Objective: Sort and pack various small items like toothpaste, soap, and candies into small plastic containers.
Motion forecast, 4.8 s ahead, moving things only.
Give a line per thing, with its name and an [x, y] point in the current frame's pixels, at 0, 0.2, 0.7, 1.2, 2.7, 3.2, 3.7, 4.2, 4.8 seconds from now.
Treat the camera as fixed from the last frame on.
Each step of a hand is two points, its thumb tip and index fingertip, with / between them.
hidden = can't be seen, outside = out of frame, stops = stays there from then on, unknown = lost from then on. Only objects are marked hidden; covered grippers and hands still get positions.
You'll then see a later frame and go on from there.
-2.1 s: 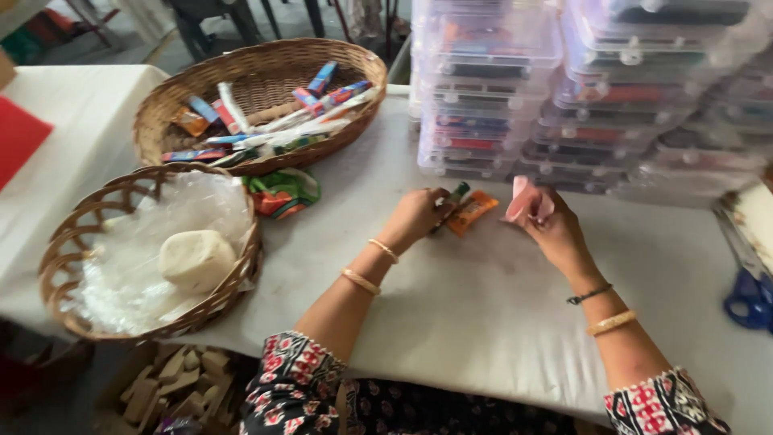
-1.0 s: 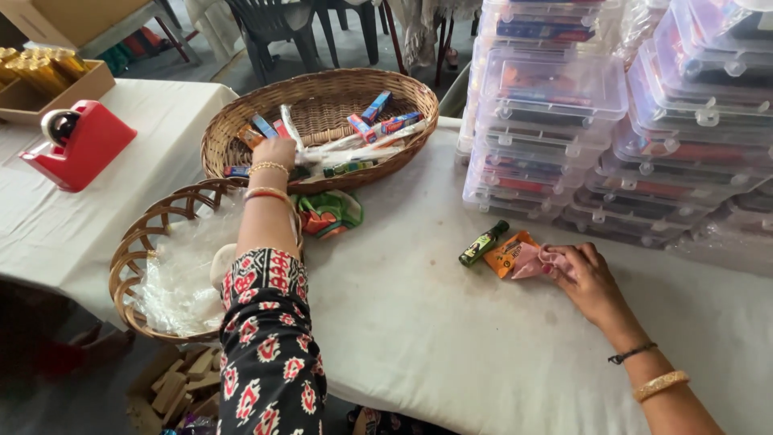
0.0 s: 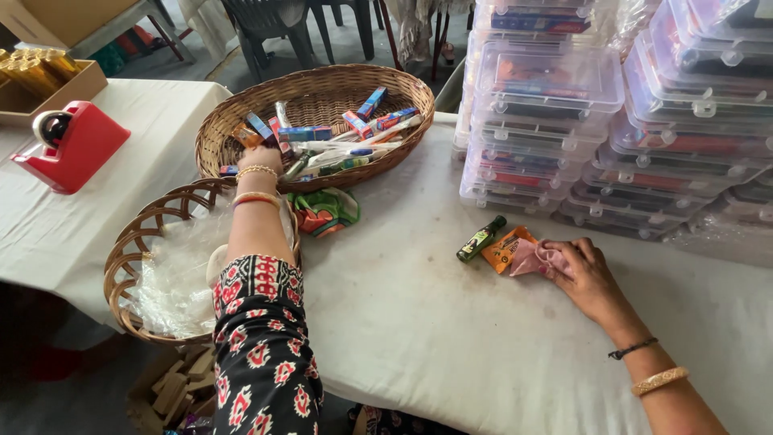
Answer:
red and blue Colgate toothpaste box: [231, 170] [231, 172] [350, 130] [572, 227] [566, 238] [573, 242] [587, 240] [583, 240] [565, 231]
pink cloth: [536, 259] [537, 260] [536, 258] [573, 249] [650, 228] [650, 228] [650, 228] [650, 228] [603, 249]
left hand: [279, 160]/[276, 156] [273, 163]/[270, 159] [346, 85]/[336, 73] [543, 235]/[547, 205] [512, 220]/[512, 221] [525, 229]/[532, 229] [550, 250]/[551, 236] [553, 262]/[551, 236] [531, 242]/[537, 216]
right hand: [543, 272]/[546, 246] [543, 272]/[547, 246] [545, 269]/[547, 245] [554, 241]/[550, 225] [540, 277]/[554, 252] [551, 275]/[567, 242] [577, 250]/[584, 235] [574, 257]/[583, 231] [602, 245]/[599, 234]

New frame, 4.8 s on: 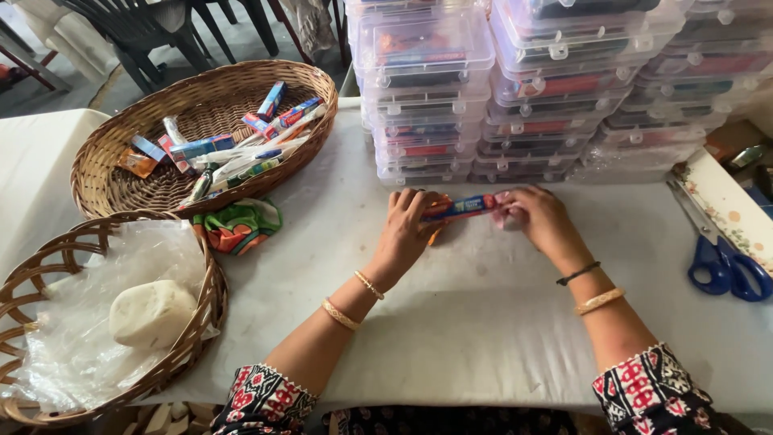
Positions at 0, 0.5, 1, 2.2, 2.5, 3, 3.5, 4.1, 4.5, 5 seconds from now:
red and blue Colgate toothpaste box: [460, 208] [460, 228] [408, 198] [421, 195] [410, 190] [412, 201] stops
pink cloth: [508, 213] [469, 221] [503, 211] [500, 207] [505, 194] [505, 190] [504, 194] [505, 197] [513, 200] [531, 203]
clear plastic bag: hidden hidden hidden hidden hidden hidden hidden hidden [127, 282] [145, 272]
left hand: [443, 222]/[441, 196] [451, 232]/[446, 203] [394, 212]/[385, 205] [416, 219]/[410, 205] [408, 205]/[401, 183] [333, 261]/[329, 254] [119, 293]/[95, 286] [95, 289]/[80, 274] [99, 281]/[88, 266] [129, 280]/[113, 277]
right hand: [509, 208]/[505, 198] [475, 222]/[474, 216] [501, 224]/[502, 200] [496, 218]/[489, 201] [499, 216]/[492, 190] [499, 217]/[493, 190] [501, 221]/[493, 192] [500, 229]/[493, 200] [486, 214]/[488, 200] [195, 288]/[175, 273]

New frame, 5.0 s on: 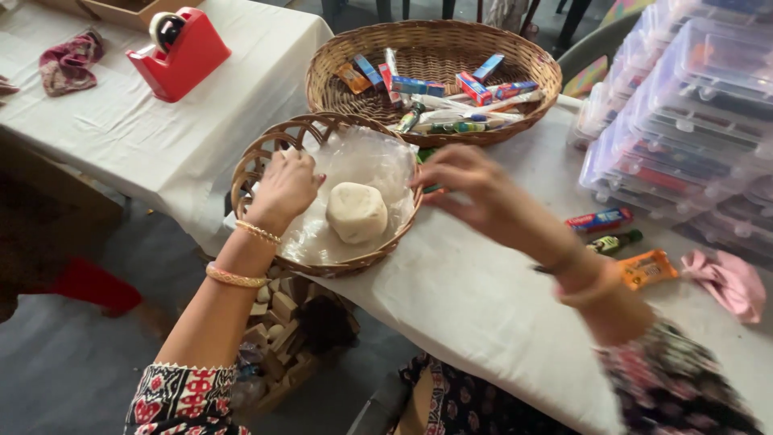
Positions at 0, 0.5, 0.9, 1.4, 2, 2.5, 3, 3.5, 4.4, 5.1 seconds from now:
white stone weight: [356, 211] [345, 212] [343, 196] [353, 204] stops
clear plastic bag: [332, 175] [324, 165] [310, 155] [297, 104] [529, 130] [675, 251] [628, 292] [638, 276] [635, 222] [640, 228]
left hand: [321, 176]/[308, 168] [319, 180]/[314, 158] [288, 146]/[285, 150] [250, 118]/[251, 125] [471, 138]/[464, 121] [630, 217]/[628, 208] [625, 231]/[616, 227] [660, 263]/[683, 210] [596, 169]/[576, 180] [611, 172]/[587, 165]
right hand: [424, 208]/[415, 187] [344, 244]/[326, 188] [338, 229]/[329, 172] [348, 164]/[353, 132] [733, 244]/[715, 228] outside/[736, 226] [675, 255]/[678, 240] [673, 263]/[676, 247] [729, 252]/[688, 264] [700, 251]/[683, 263]

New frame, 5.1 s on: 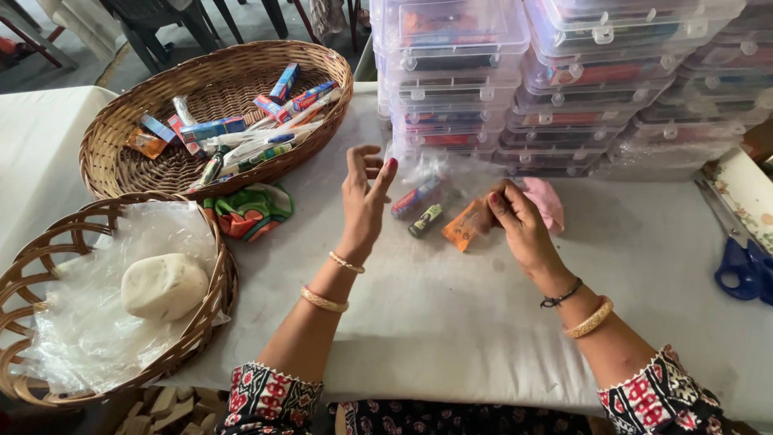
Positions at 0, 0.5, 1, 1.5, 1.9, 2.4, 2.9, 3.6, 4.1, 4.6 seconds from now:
orange soap packet: [469, 225] [469, 225] [469, 225] [469, 225] [469, 225] [469, 225] [469, 225] [469, 225] [465, 227] [503, 201]
clear plastic bag: [444, 193] [444, 208] [441, 207] [441, 208] [439, 213] [446, 218] [446, 212] [453, 214] [402, 203] [404, 215]
left hand: [389, 158]/[376, 156] [406, 172]/[404, 174] [405, 171]/[400, 179] [401, 169]/[398, 178] [409, 175]/[409, 183] [412, 175]/[424, 186] [448, 215]/[437, 164] [437, 249]/[457, 171] [389, 236]/[395, 155] [390, 246]/[404, 171]
right hand: [492, 196]/[488, 210] [491, 196]/[493, 193] [481, 207]/[492, 182] [490, 205]/[498, 193] [469, 229]/[451, 217] [513, 208]/[432, 216] [533, 195]/[447, 193] [548, 174]/[480, 200] [482, 235]/[476, 209] [510, 216]/[515, 192]

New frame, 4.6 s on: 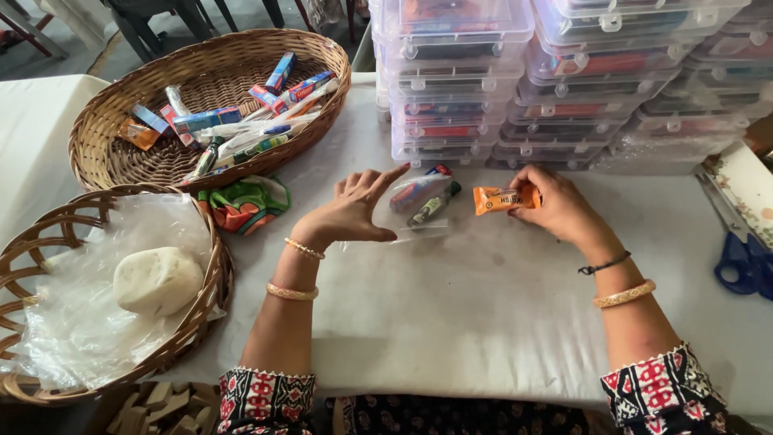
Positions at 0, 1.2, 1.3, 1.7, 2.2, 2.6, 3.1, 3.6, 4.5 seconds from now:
red and blue Colgate toothpaste box: [419, 188] [491, 185] [482, 188] [436, 200] [406, 210] [402, 221] [398, 240] [406, 240] [406, 240]
small dark green bottle: [434, 205] [434, 205] [434, 205] [434, 205] [434, 205] [434, 205] [434, 205] [434, 205] [477, 203]
orange soap packet: [505, 198] [506, 233] stops
left hand: [391, 242]/[405, 167] [391, 236]/[399, 164] [394, 236]/[401, 165] [398, 236]/[402, 164] [408, 234]/[408, 163] [404, 227]/[416, 185] [407, 193]/[403, 186] [407, 188]/[404, 182] [407, 186]/[406, 184]
right hand: [510, 214]/[516, 190] [494, 180]/[494, 171] [487, 185]/[486, 173] [458, 193]/[446, 181] [433, 204]/[424, 195] [428, 218]/[419, 204] [432, 231]/[420, 219] [464, 208]/[451, 202] [491, 185]/[484, 188]

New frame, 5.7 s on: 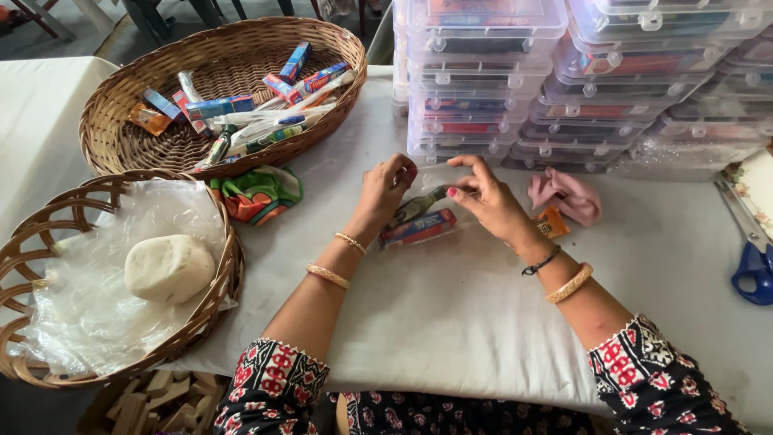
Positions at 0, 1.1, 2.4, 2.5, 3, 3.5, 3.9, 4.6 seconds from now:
orange soap packet: [547, 225] [547, 225] [524, 199] [518, 198] [466, 196] [435, 193] [411, 194] [414, 200]
left hand: [413, 173]/[410, 170] [411, 175]/[405, 172] [406, 170]/[403, 168] [406, 167]/[402, 167] [408, 162]/[404, 166] [403, 159]/[402, 164] [402, 158]/[403, 163] [413, 171]/[406, 170]
right hand: [451, 193]/[452, 165] [452, 209]/[444, 178] [528, 212]/[524, 200] [518, 201]/[514, 190] [475, 192]/[469, 183] [474, 178]/[471, 165] [474, 168]/[450, 160] [471, 171]/[442, 165]

